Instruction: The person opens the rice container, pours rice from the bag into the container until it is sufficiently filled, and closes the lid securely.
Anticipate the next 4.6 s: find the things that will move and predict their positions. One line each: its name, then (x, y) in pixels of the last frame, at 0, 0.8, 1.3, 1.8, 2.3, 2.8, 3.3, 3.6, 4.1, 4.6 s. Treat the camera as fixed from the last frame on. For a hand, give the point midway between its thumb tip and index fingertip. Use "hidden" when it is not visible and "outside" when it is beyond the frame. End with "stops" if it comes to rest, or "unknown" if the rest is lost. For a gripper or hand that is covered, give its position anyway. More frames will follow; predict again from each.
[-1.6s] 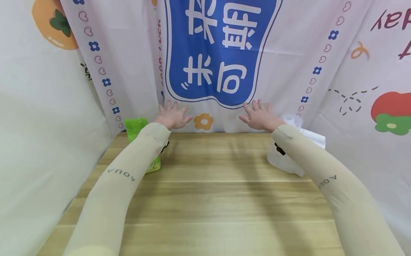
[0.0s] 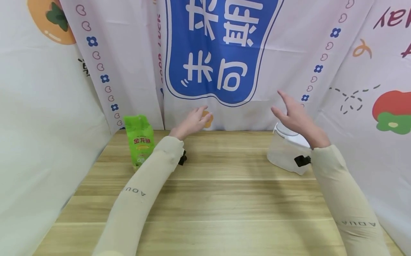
translucent rice container with white lid: (292, 148) (292, 148) (292, 148) (292, 148) (292, 147) (291, 147) (285, 145) (279, 145) (268, 143) (253, 147)
left hand: (205, 110) (216, 119) (223, 127) (232, 133) (244, 140) (254, 140) (260, 135) (259, 135) (251, 136) (238, 139)
right hand: (268, 99) (284, 109) (295, 118) (299, 131) (301, 136) (302, 134) (299, 131) (294, 131) (283, 130) (268, 133)

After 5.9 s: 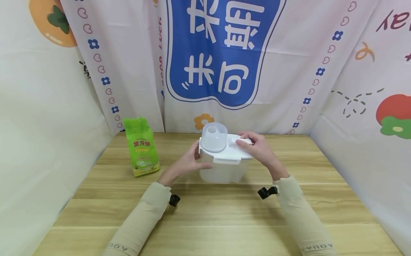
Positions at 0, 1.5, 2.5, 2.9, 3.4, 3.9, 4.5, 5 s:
left hand: (205, 151) (199, 144) stops
right hand: (232, 142) (230, 142) (226, 157) (226, 160) (223, 162) (221, 159) stops

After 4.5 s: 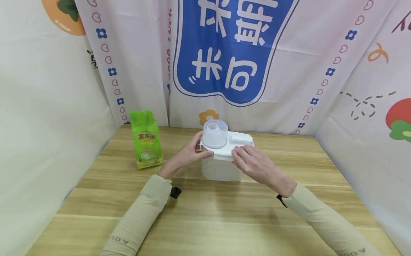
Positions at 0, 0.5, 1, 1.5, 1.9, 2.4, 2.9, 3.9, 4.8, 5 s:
left hand: (206, 141) (206, 141) (206, 142) (206, 142) (205, 141) (205, 141) (204, 141) (204, 135) (203, 132) (202, 131)
right hand: (227, 156) (229, 154) (227, 154) (228, 155) (229, 158) (227, 161) (234, 147) (238, 138) (238, 143) (237, 144)

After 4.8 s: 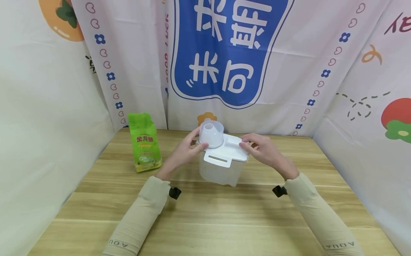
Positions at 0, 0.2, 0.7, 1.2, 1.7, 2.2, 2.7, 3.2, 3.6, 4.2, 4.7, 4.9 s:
right hand: (235, 145) (234, 146) (230, 153) (234, 153) (237, 155) (236, 153) (234, 155) (235, 155) (236, 154) (235, 154) stops

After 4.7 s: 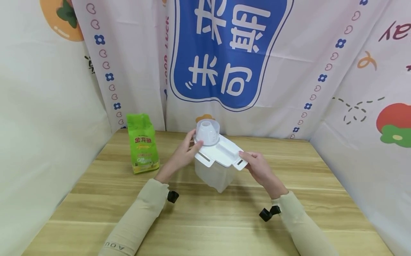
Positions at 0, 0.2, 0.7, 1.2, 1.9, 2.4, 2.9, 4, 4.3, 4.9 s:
translucent rice container with white lid: (216, 158) (215, 158) (216, 161) (217, 164) (217, 167) (216, 167) (212, 167) stops
right hand: (232, 156) (232, 154) (233, 155) (226, 145) (221, 148) (223, 150) (224, 153) stops

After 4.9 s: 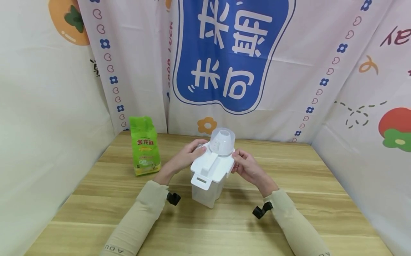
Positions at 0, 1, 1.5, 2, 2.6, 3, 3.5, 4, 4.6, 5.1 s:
left hand: (201, 145) (202, 145) (202, 145) (199, 143) (206, 155) (208, 161) (204, 160) (198, 155) (193, 149) (190, 144)
right hand: (228, 156) (230, 157) (226, 158) (233, 152) (228, 140) (223, 140) (226, 142) (228, 145) (227, 149) (226, 157)

